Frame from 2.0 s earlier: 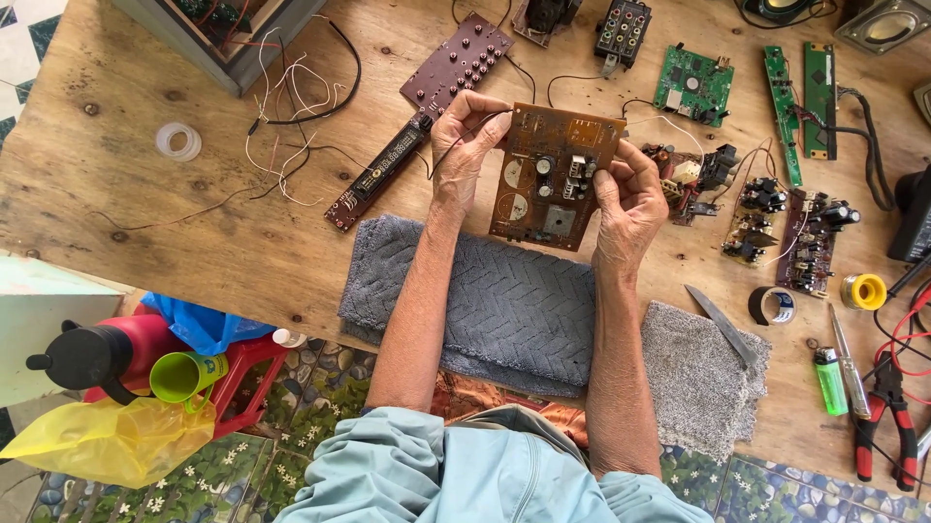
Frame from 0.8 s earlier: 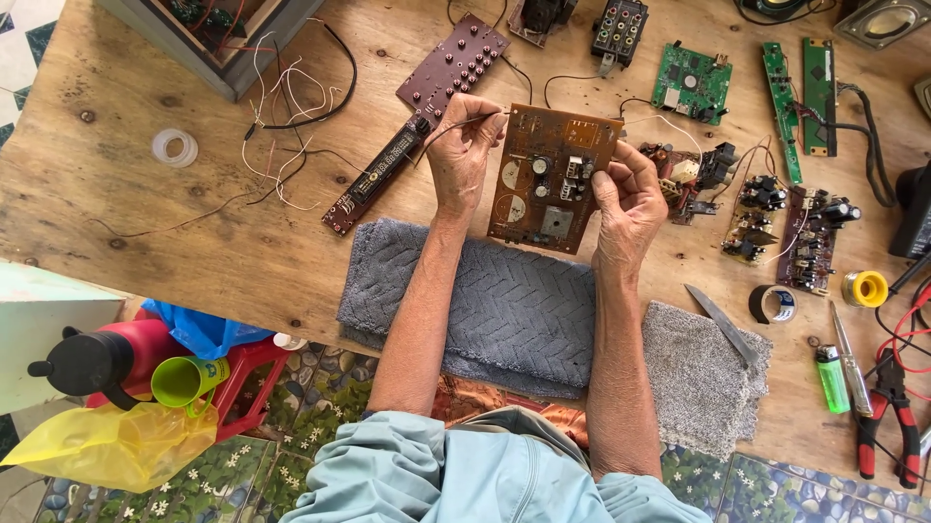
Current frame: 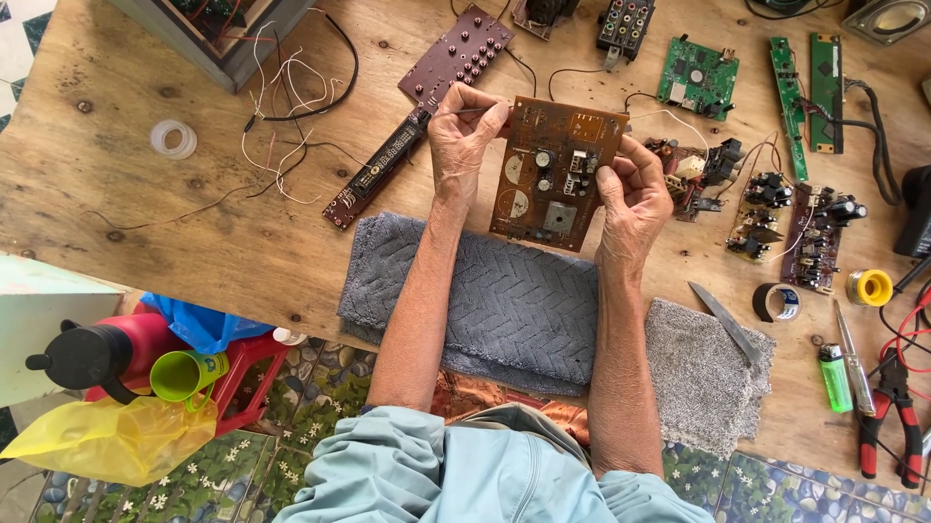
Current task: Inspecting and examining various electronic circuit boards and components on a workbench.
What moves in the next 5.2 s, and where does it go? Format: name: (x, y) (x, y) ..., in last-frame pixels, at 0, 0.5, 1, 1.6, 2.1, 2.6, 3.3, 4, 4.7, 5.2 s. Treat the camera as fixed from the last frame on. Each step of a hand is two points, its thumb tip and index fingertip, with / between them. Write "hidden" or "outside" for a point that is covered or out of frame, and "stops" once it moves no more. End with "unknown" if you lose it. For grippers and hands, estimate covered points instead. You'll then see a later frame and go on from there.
short thin black wire: (436, 118) (435, 129) (435, 130) (436, 128) (434, 127) (447, 129) (445, 140) (440, 139) (431, 129) (431, 127)
left hand: (507, 105)/(496, 109) (502, 107)/(488, 113) (503, 109)/(489, 112) (505, 109)/(497, 89) (507, 117)/(502, 90) (528, 127)/(510, 92) (519, 115)/(510, 108) (511, 108)/(504, 106) (502, 105)/(491, 84) (504, 110)/(496, 81)

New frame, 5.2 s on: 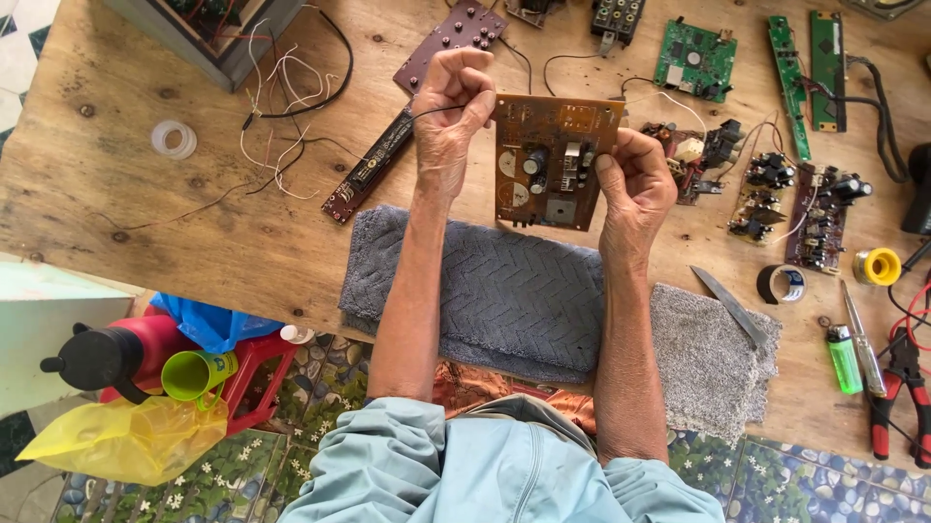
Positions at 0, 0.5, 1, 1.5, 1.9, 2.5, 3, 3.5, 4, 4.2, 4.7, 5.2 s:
brown circuit board with green underside: (553, 161) (528, 159) (501, 176) (494, 179) (520, 154) (524, 159) (504, 180) (495, 185) (509, 183) (510, 180) (507, 175) (504, 170)
short thin black wire: (422, 113) (409, 213) (384, 277) (364, 273) (380, 276) (387, 175) (386, 163) (384, 161) (401, 147) (406, 146) (419, 149) (418, 138)
left hand: (494, 93)/(485, 64) (450, 155)/(452, 137) (436, 203)/(436, 196) (433, 204)/(427, 196) (440, 204)/(434, 192) (442, 131)/(443, 120) (433, 116)/(428, 110) (438, 112)/(434, 105) (462, 132)/(455, 105) (467, 137)/(459, 106) (459, 144)/(460, 110) (455, 148)/(465, 123)
right hand: (604, 155)/(614, 136) (570, 168)/(580, 162) (549, 167)/(545, 168) (535, 184)/(573, 139) (554, 177)/(573, 135) (566, 171)/(585, 167) (538, 186)/(560, 138) (541, 198)/(550, 147) (543, 190)/(549, 163) (544, 188)/(548, 160) (544, 191)/(545, 158) (542, 196)/(545, 157)

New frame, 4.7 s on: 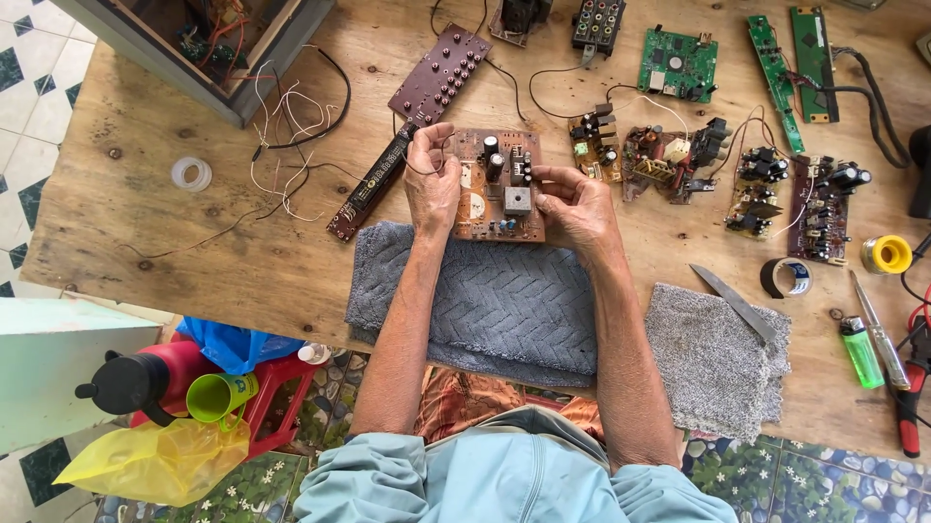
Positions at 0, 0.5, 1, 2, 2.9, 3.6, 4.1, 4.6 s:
brown circuit board with green underside: (496, 186) (493, 182) (495, 180) (494, 163) stops
short thin black wire: (412, 167) (411, 157) (411, 160) (421, 137) (432, 125) (403, 118) stops
left hand: (450, 161)/(448, 128) (446, 164)/(454, 140) (445, 164)/(452, 138) (448, 163)/(445, 120) (451, 159)/(444, 111) (430, 140)/(423, 121) (419, 128)/(421, 123) (418, 132)/(422, 120)
right hand: (531, 198)/(531, 168) (530, 204)/(531, 166) (530, 212)/(530, 173) (518, 227)/(531, 163) (520, 226)/(529, 163) (523, 217)/(530, 160) stops

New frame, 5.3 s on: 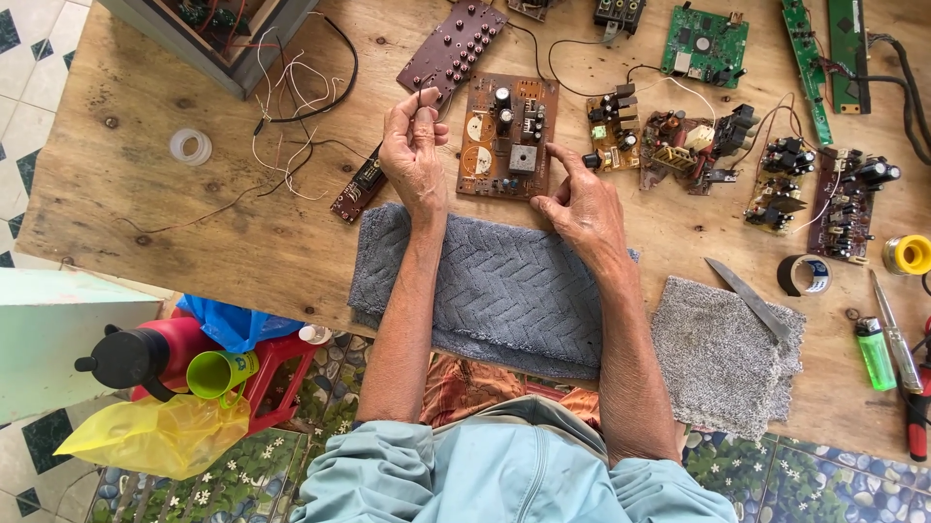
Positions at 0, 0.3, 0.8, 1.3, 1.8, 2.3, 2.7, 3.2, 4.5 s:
short thin black wire: (419, 93) (431, 92) (448, 103) (461, 110) (454, 108) (453, 110) (453, 108) (452, 110) (447, 129)
left hand: (423, 109)/(432, 92) (442, 113)/(442, 94) (464, 114)/(461, 100) (490, 133)/(496, 129) (502, 151)/(508, 147) (511, 156)/(513, 157) (511, 156)/(510, 158) (504, 149)/(504, 148) (453, 134)/(455, 129)
right hand: (537, 204)/(544, 144) (536, 204)/(546, 144) (537, 205)/(544, 146) (540, 160)/(549, 160) (511, 167)/(523, 157) (526, 163)/(526, 162) (527, 167)/(527, 166) (527, 162)/(527, 162) (532, 170)/(530, 164)

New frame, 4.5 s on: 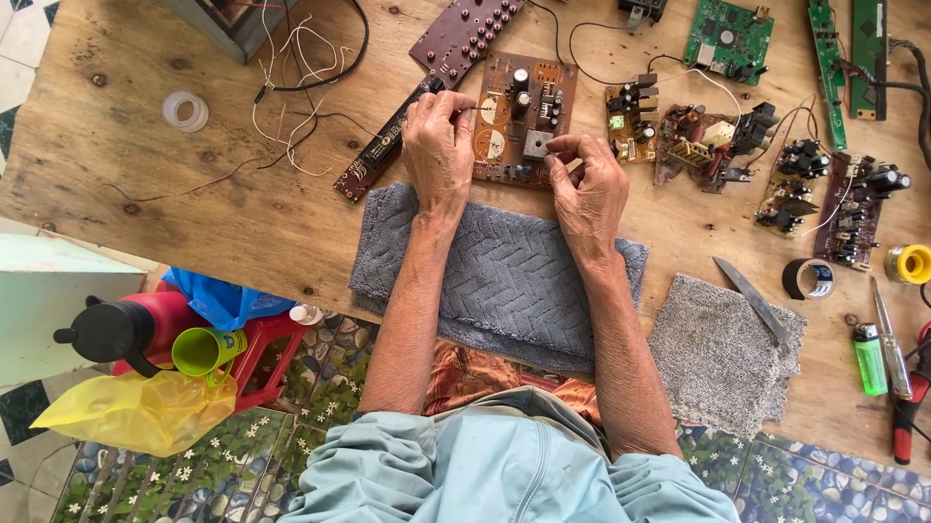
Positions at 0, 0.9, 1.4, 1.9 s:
right hand: (550, 156)/(549, 149) (533, 157)/(539, 126) stops

